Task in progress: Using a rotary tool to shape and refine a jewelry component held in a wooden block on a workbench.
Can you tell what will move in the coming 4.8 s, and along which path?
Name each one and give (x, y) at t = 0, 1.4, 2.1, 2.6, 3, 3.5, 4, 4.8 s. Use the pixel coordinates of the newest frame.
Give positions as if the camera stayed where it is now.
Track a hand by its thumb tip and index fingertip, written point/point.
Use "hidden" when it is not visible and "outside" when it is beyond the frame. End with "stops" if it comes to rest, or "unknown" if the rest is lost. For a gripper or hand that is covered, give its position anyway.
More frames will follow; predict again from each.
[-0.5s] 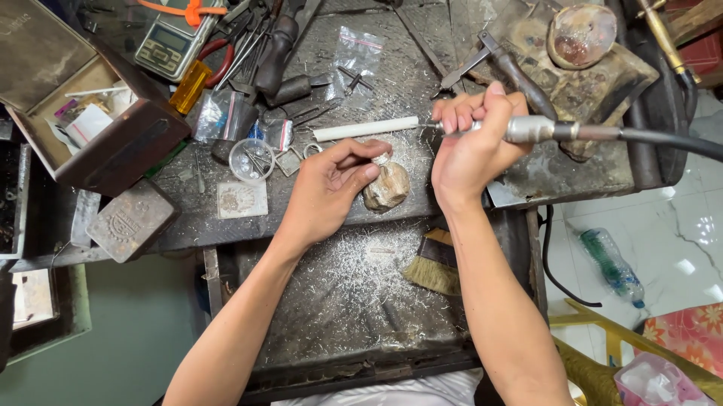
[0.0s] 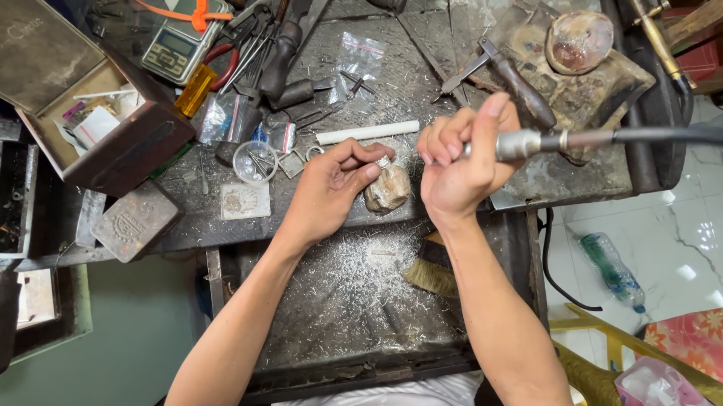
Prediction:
silver flex-shaft rotary tool: (511, 144) (491, 138) (525, 142) (519, 135) (514, 134) (507, 132) (521, 145) (508, 148)
right hand: (506, 102)/(474, 133) (444, 106)/(449, 142) (488, 100)/(482, 135) (500, 86)/(483, 124) (501, 84)/(480, 120) (494, 86)/(476, 118) (492, 101)/(479, 141) (474, 103)/(467, 143)

